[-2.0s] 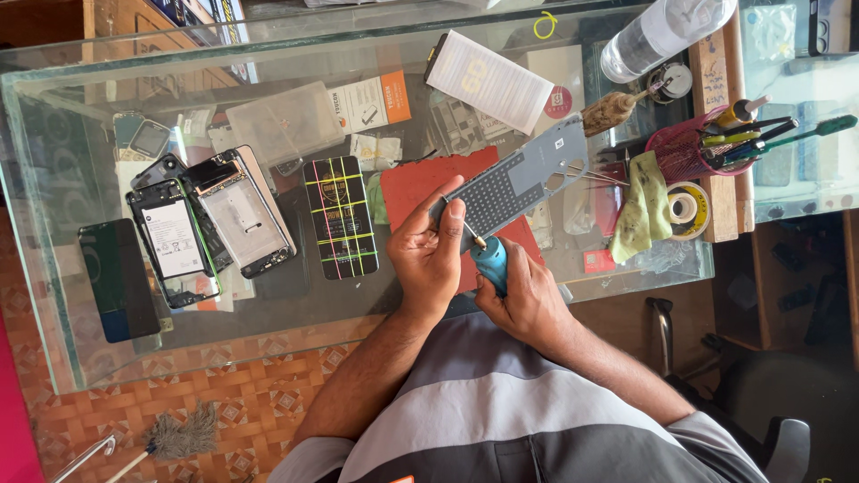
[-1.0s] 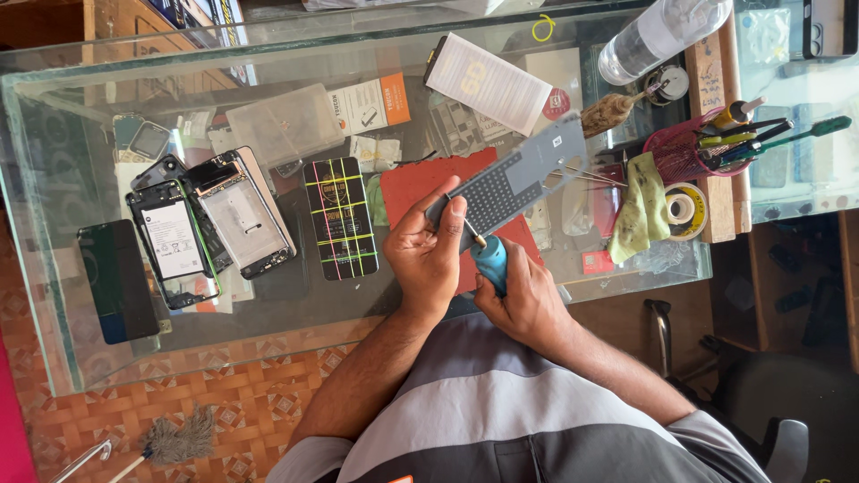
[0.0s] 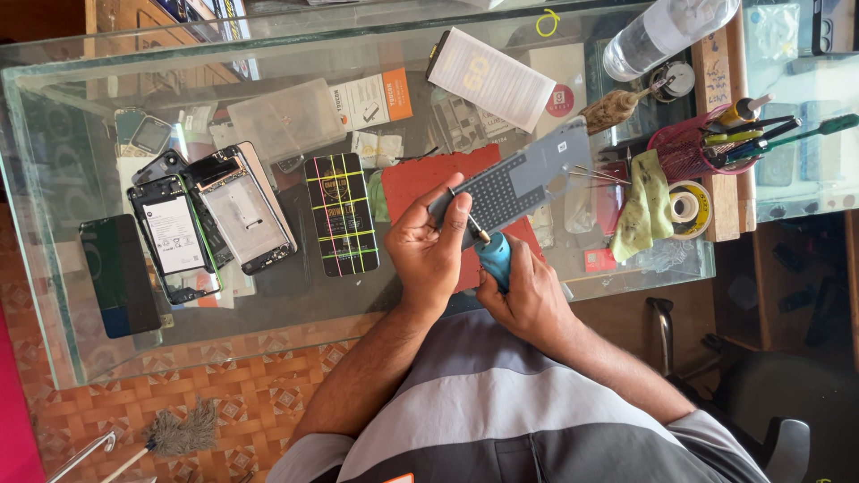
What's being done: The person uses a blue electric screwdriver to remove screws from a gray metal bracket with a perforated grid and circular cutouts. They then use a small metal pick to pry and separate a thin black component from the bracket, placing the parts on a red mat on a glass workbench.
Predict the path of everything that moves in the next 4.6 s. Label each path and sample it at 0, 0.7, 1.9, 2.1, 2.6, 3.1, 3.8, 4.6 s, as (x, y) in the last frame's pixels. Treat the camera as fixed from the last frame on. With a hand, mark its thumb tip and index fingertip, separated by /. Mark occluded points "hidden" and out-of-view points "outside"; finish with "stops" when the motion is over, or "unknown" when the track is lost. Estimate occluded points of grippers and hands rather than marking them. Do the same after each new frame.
left hand: (463, 202)/(457, 177) (461, 200)/(454, 179) (463, 201)/(456, 184) (461, 200)/(454, 185) (463, 201)/(454, 189) (462, 199)/(452, 189) (462, 196)/(449, 189) (460, 194)/(440, 198)

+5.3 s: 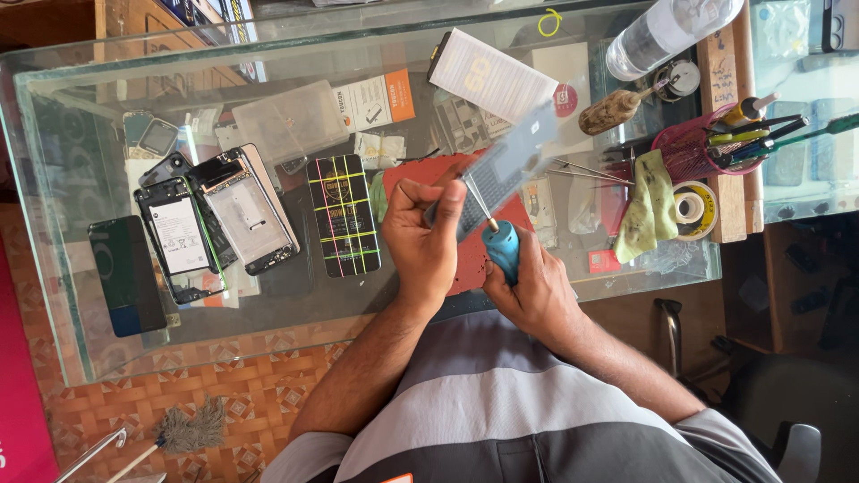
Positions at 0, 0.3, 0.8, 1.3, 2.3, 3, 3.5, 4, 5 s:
gray perforated phone back panel: (494, 170) (511, 183) (509, 181) (509, 191) (501, 186) stops
left hand: (454, 194)/(442, 201) (468, 194)/(458, 158) (470, 197)/(463, 188) (474, 192)/(471, 168) (471, 192)/(465, 177) (468, 189)/(463, 174) (469, 188)/(462, 175) (470, 188)/(464, 177) (467, 191)/(455, 165)

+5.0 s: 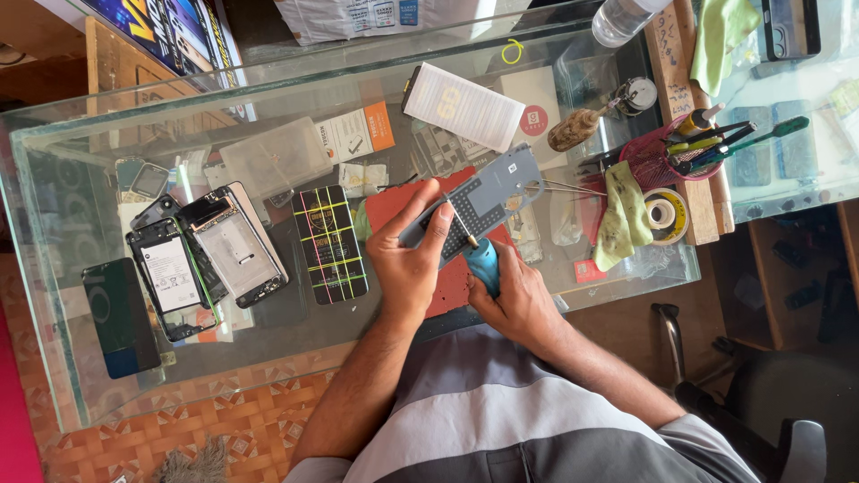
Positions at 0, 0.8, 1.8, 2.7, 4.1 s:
blue electric screwdriver: (485, 266) (486, 264) (483, 265) (485, 263) (516, 251)
left hand: (444, 211)/(432, 188) (446, 210)/(447, 197) (447, 211)/(444, 204) stops
right hand: (473, 281)/(487, 247) (477, 281)/(489, 241) (474, 282)/(488, 246) (474, 278)/(491, 243) (505, 258)/(509, 223)

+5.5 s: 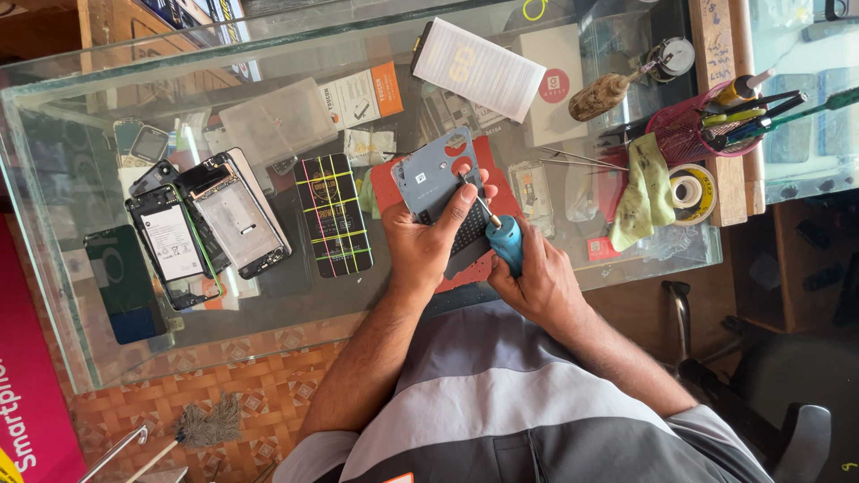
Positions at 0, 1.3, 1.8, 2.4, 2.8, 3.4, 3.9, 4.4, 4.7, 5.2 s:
gray perforated phone back panel: (450, 201) (444, 198) (445, 198) (440, 198) (442, 198) (440, 197) (440, 198) (442, 200) (435, 199) (431, 203)
right hand: (498, 261)/(515, 217) (494, 262)/(507, 223) (493, 263)/(506, 224) (495, 259)/(514, 215) (493, 256)/(512, 216) (497, 254)/(516, 212) (501, 251)/(517, 209) stops

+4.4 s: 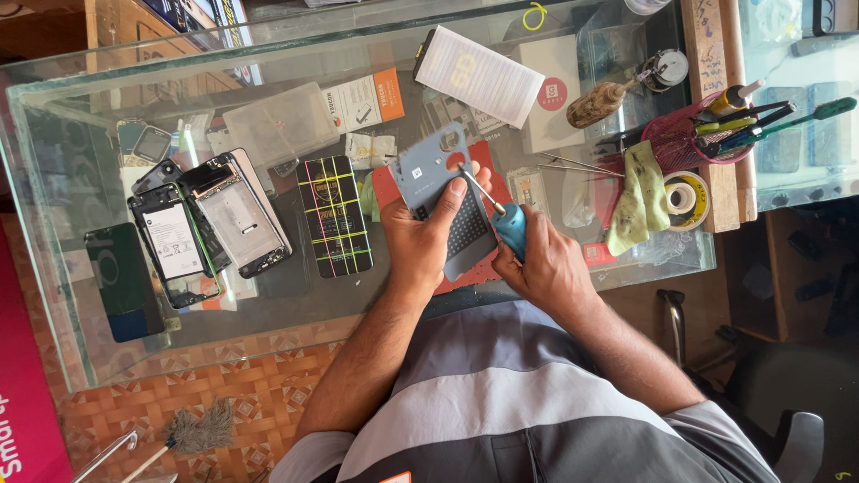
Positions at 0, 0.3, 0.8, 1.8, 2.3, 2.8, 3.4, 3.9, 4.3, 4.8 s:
gray perforated phone back panel: (446, 200) (439, 199) (435, 202) (440, 200) (438, 202) (438, 201) (440, 201) (443, 229) (439, 222) (439, 222)
blue electric screwdriver: (510, 231) (504, 233) (505, 231) (508, 231) (501, 236) (502, 237) (501, 234) (542, 237) (547, 261) (553, 272)
left hand: (459, 183)/(464, 167) (462, 180)/(458, 165) (462, 180)/(456, 172) (458, 184)/(454, 157) (468, 182)/(457, 163) (465, 179)/(456, 162) (464, 180)/(455, 162) (456, 210)/(420, 172) (481, 242)/(492, 221) (488, 243)/(483, 243)
right hand: (503, 245)/(523, 207) (497, 248)/(515, 210) (499, 246)/(515, 208) (500, 249)/(517, 210) (493, 253)/(510, 215) (493, 252)/(510, 213) (493, 251)/(507, 218) (525, 241)/(527, 212) (524, 260)/(527, 251) (532, 272)/(527, 264)

